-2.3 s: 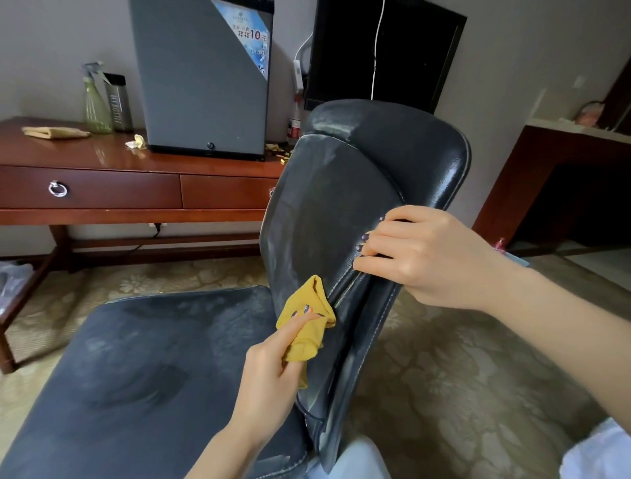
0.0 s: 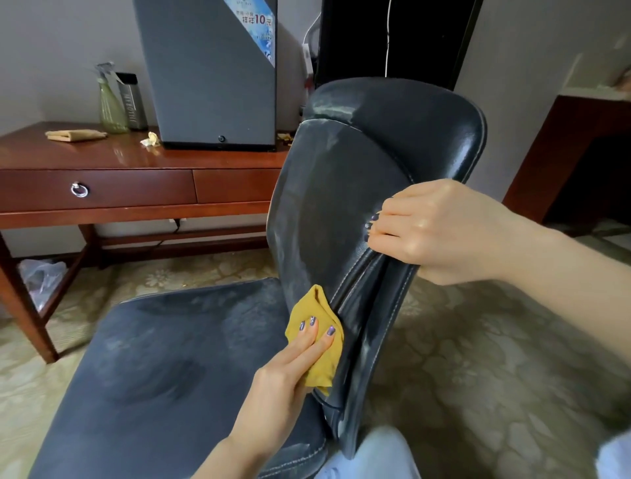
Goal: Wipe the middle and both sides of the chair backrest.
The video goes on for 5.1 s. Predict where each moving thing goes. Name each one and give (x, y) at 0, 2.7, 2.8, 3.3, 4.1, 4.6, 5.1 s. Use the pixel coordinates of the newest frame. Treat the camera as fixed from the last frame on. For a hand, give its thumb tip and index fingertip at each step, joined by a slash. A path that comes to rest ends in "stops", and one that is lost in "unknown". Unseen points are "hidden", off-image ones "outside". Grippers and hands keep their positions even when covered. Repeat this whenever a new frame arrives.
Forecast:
yellow cleaning cloth: (317, 338) (309, 354) (309, 354) (294, 345) (326, 317) (291, 353) (343, 291)
left hand: (302, 372)/(333, 327) (303, 384)/(328, 346) (302, 389)/(330, 346) (291, 323)/(308, 311) (332, 346)/(343, 308) (296, 351)/(304, 325) (350, 320)/(359, 274)
right hand: (417, 235)/(404, 245) (400, 252)/(360, 252) (404, 246)/(363, 248) (408, 238)/(369, 244) (417, 233)/(370, 241) (418, 234)/(368, 242) (415, 238)/(341, 222)

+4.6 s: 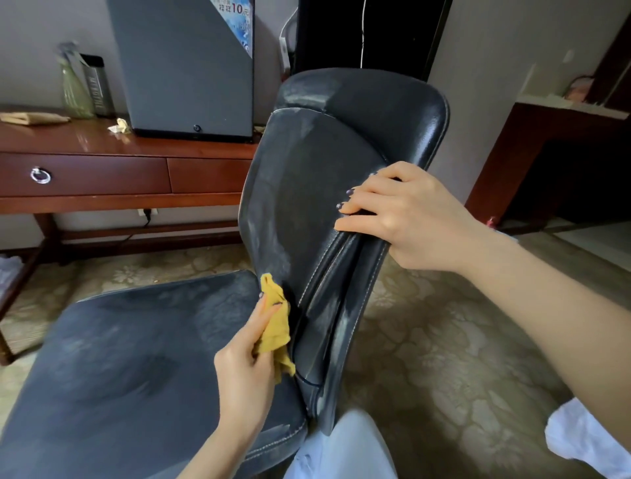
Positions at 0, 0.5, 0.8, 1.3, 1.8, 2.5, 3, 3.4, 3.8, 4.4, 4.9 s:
yellow cleaning cloth: (275, 323) (323, 265) (310, 291) (284, 340) (322, 252) (299, 248) (281, 286) (289, 328) (304, 285) (290, 222) (269, 269)
left hand: (279, 323)/(287, 295) (330, 293)/(338, 249) (315, 322)/(329, 282) (279, 356)/(292, 317) (327, 277)/(339, 226) (295, 238)/(306, 256) (275, 276)/(287, 289) (279, 316)/(294, 301) (315, 282)/(311, 251) (291, 214)/(301, 217) (266, 265)/(279, 279)
right hand: (391, 209)/(346, 219) (388, 212)/(321, 199) (393, 212)/(328, 202) (393, 216)/(334, 208) (386, 217)/(331, 207) (380, 209)/(349, 219) (370, 227)/(329, 232) (373, 230)/(329, 232) (375, 236)/(336, 231) (369, 235)/(336, 231) (370, 231)/(335, 231)

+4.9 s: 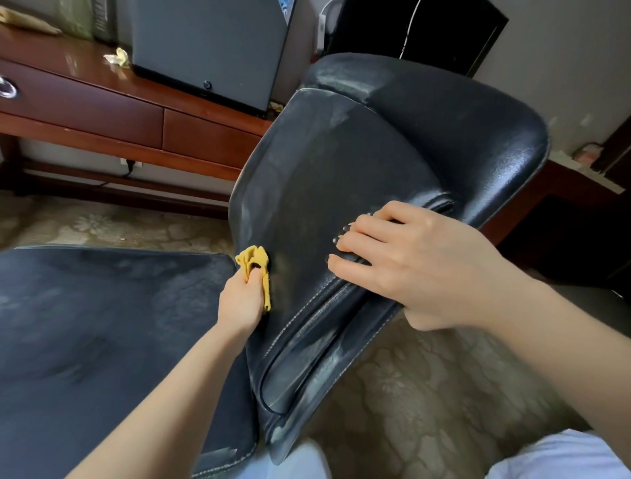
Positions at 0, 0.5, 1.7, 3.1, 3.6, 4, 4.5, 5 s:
yellow cleaning cloth: (256, 272) (257, 355) (277, 232) (314, 305) (278, 351) (275, 358) (307, 322) (274, 381)
left hand: (253, 266)/(265, 285) (244, 329)/(255, 351) (271, 226)/(275, 244) (320, 320)/(333, 284) (268, 367)/(285, 321) (270, 368)/(281, 325) (315, 348)/(317, 302) (281, 384)/(304, 363)
right hand: (399, 267)/(353, 254) (404, 268)/(358, 254) (400, 265)/(352, 252) (403, 277)/(356, 257) (406, 277)/(359, 259) (407, 272)/(358, 257) (404, 280)/(356, 257) (377, 294)/(323, 252)

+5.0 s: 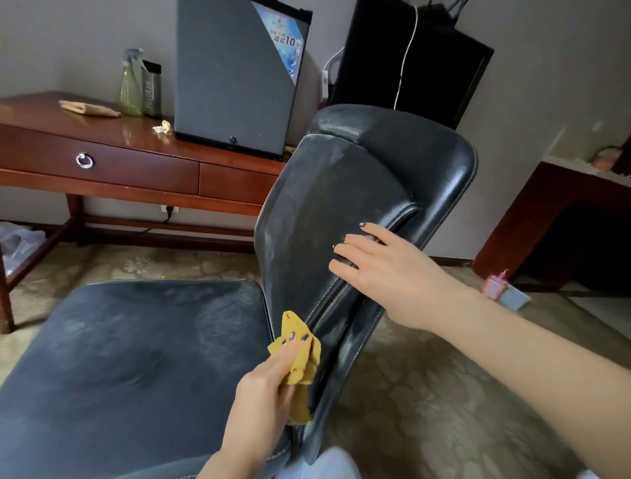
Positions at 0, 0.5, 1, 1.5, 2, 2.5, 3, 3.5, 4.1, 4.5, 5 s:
yellow cleaning cloth: (298, 360) (319, 383) (361, 266) (375, 306) (346, 359) (346, 357) (404, 239) (385, 271) (350, 342) (344, 358) (332, 390)
left hand: (304, 365)/(320, 344) (320, 381)/(322, 387) (335, 342)/(348, 306) (326, 356)/(306, 286) (322, 360)/(310, 291) (319, 361)/(309, 290) (316, 364)/(307, 292) (318, 367)/(306, 292) (319, 371)/(309, 297) (308, 371)/(309, 297) (311, 372)/(308, 299)
right hand: (373, 287)/(328, 257) (314, 347)/(296, 354) (365, 242)/(372, 253) (393, 304)/(376, 291) (363, 379)/(350, 356) (358, 346)/(356, 350) (403, 238)/(408, 224) (368, 281)/(384, 261) (340, 353)/(349, 335) (345, 374)/(345, 360) (346, 385)/(342, 386)

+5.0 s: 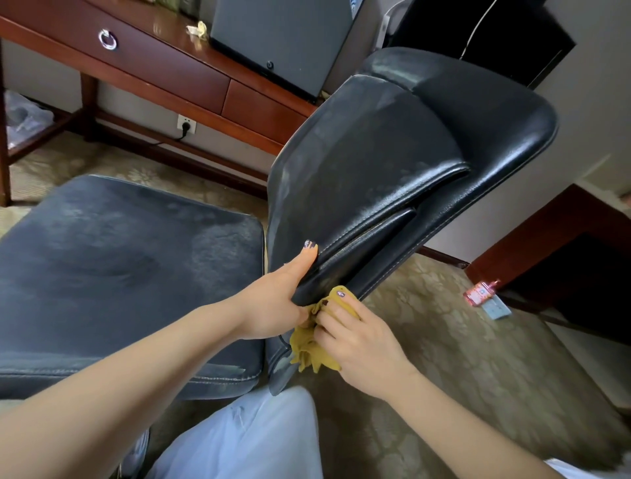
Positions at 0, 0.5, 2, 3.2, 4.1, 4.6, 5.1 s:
yellow cleaning cloth: (317, 333) (388, 260) (318, 317) (313, 296) (305, 340) (356, 286) (341, 303)
left hand: (304, 309)/(318, 239) (293, 305)/(317, 241) (289, 299)/(316, 241) (283, 299)/(313, 242) (281, 298)/(313, 241) (275, 299)/(312, 241) (268, 304)/(327, 267)
right hand: (333, 332)/(327, 332) (383, 261)/(390, 244) (327, 314)/(315, 314) (314, 303)/(311, 293) (319, 341)/(314, 348) (348, 290)/(357, 282) (329, 307)/(338, 296)

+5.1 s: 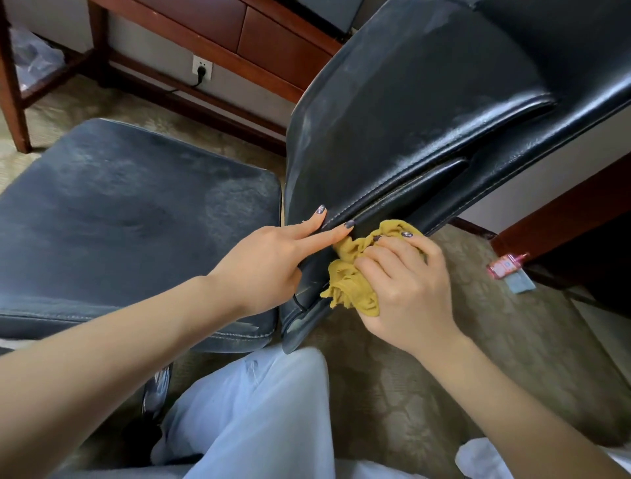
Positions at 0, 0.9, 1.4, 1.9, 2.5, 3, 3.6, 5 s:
yellow cleaning cloth: (365, 269) (307, 323) (386, 257) (468, 178) (356, 274) (323, 305) (309, 304) (325, 300)
left hand: (283, 264)/(351, 227) (289, 272)/(351, 219) (288, 273)/(351, 218) (286, 277)/(349, 218) (274, 279)/(325, 224) (269, 277)/(315, 228) (263, 272)/(314, 226) (270, 285)/(307, 230)
right hand: (350, 272)/(362, 260) (323, 329)/(323, 332) (376, 265)/(386, 246) (444, 183)/(464, 165) (339, 279)/(355, 263) (323, 309)/(324, 298) (316, 296)/(313, 301) (323, 303)/(329, 300)

